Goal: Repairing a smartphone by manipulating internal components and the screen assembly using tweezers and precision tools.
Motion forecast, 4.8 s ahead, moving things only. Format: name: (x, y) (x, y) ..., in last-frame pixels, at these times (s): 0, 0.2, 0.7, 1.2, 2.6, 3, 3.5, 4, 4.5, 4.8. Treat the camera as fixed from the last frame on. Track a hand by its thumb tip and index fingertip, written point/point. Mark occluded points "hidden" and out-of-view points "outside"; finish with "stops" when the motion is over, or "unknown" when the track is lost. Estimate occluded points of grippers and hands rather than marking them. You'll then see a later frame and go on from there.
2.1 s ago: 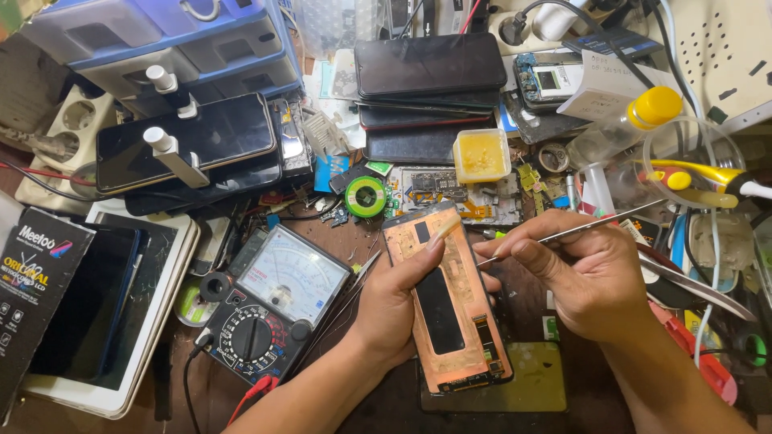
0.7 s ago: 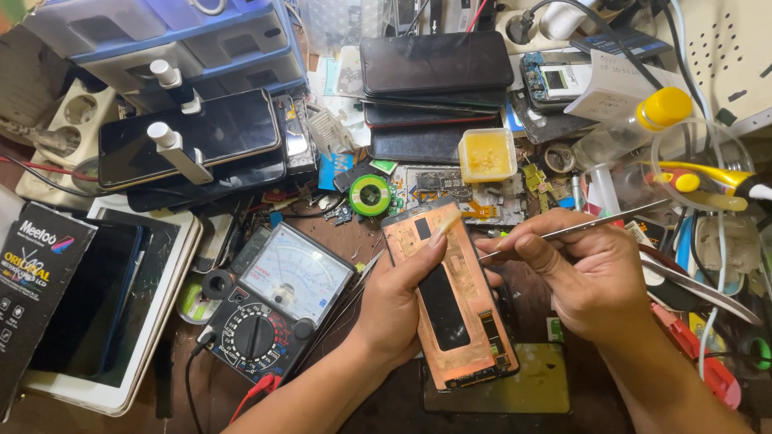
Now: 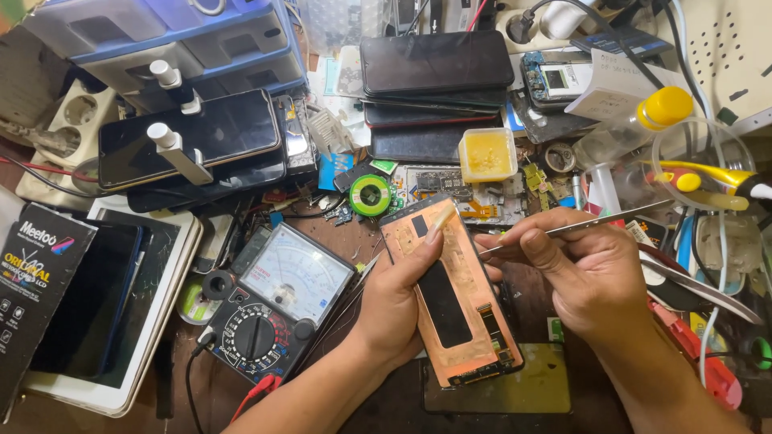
copper-backed phone screen assembly: (450, 291) (450, 291) (450, 293) (448, 286) (440, 256) (429, 248) (418, 221) (441, 231) (440, 237) (440, 238)
silver tweezers with perforated handle: (577, 227) (578, 229) (577, 228) (581, 219) (615, 229) (571, 248) (540, 274) (578, 239) (580, 233) (578, 226)
left hand: (440, 232)/(476, 240) (441, 233)/(484, 242) (447, 234)/(487, 244) (433, 222)/(491, 235) (401, 214)/(447, 206) (387, 217)/(419, 197) (425, 216)/(444, 200) (448, 228)/(464, 205) (452, 232)/(468, 216) (452, 235)/(468, 215)
right hand: (526, 236)/(509, 241) (522, 240)/(508, 237) (520, 244)/(513, 253) (540, 227)/(523, 234) (550, 221)/(531, 227) (493, 250)/(493, 239) (483, 252)/(476, 237) (530, 240)/(519, 221) (513, 233)/(503, 223) (517, 229)/(507, 226)

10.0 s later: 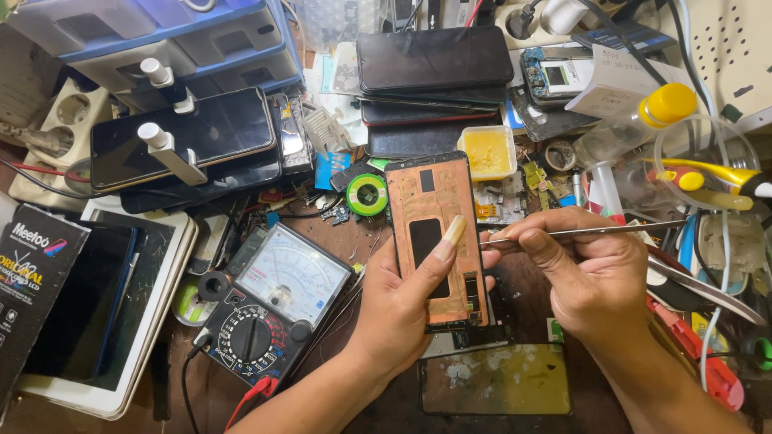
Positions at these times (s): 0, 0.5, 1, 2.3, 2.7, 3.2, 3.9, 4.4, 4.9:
silver tweezers with perforated handle: (584, 231) (580, 235) (573, 242) (565, 255) (562, 256) (564, 263) (564, 255) (565, 263) (568, 249)
left hand: (453, 244)/(463, 220) (445, 239)/(458, 217) (443, 236)/(457, 217) stops
right hand: (522, 229)/(511, 239) (522, 237)/(512, 239) (511, 239)/(505, 236) (506, 247)/(502, 242) (504, 240)/(503, 239) (499, 243)/(496, 238) (507, 245)/(502, 241) (502, 240)/(498, 236) (517, 236)/(510, 230)

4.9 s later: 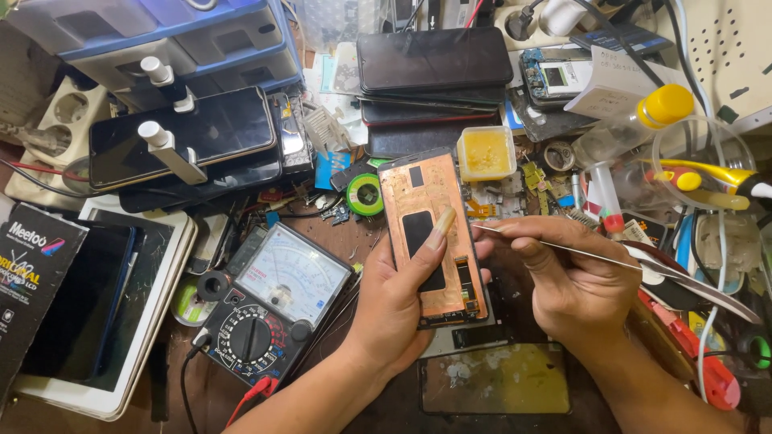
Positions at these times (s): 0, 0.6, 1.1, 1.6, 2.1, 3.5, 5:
silver tweezers with perforated handle: (567, 248) (575, 243) (581, 238) (582, 236) stops
left hand: (443, 233)/(457, 214) (449, 238)/(463, 218) (455, 239)/(467, 222) (447, 238)/(458, 218) (451, 239)/(465, 218) (459, 244)/(471, 223) (458, 244)/(470, 226)

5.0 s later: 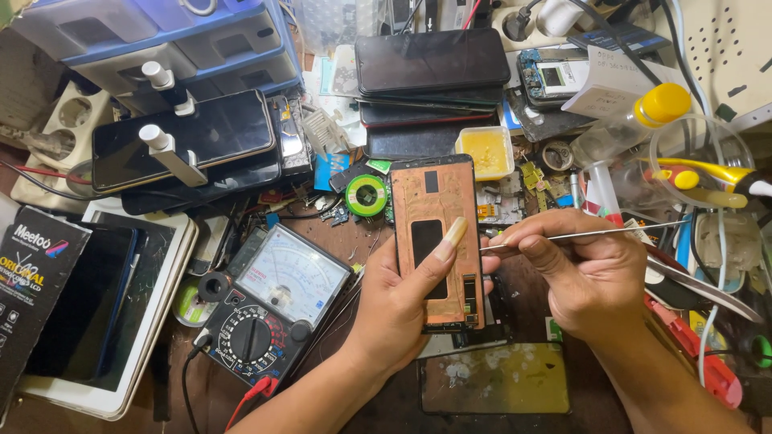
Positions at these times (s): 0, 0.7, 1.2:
copper-backed phone screen assembly: (438, 244) (441, 240) (463, 246)
silver tweezers with perforated handle: (583, 234) (569, 263) (564, 276)
left hand: (455, 243)/(467, 225) (456, 253)/(452, 221) (471, 262)/(474, 246)
right hand: (522, 236)/(510, 240) (507, 249)/(493, 240) (498, 257)/(488, 256)

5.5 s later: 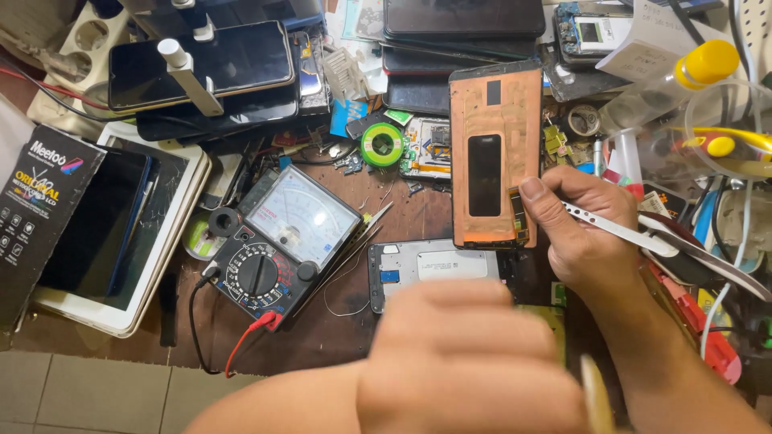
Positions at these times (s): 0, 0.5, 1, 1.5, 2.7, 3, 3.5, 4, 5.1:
copper-backed phone screen assembly: (495, 157) (491, 167) (464, 165) (454, 152) (439, 145) (435, 143) (430, 140) (430, 142) (436, 140)
silver tweezers with perforated handle: (603, 224) (603, 223) (595, 218) (579, 225) (616, 197) (609, 195) (595, 184) (599, 190) (597, 191)
left hand: (571, 430)/(623, 407) (431, 109)/(435, 104) (439, 130)/(457, 131) (425, 120)/(443, 104) (463, 150)/(444, 133) (459, 150)/(432, 134) (457, 146)/(424, 116) (456, 147)/(425, 120) (462, 152)/(437, 122)
right hand: (527, 181)/(536, 220) (531, 189)/(533, 224) (546, 172)/(505, 206) (503, 205)/(498, 220) (569, 170)/(531, 168) (564, 180)/(556, 168) (545, 176)/(535, 168) (540, 184)/(536, 180) (535, 191)/(531, 187)

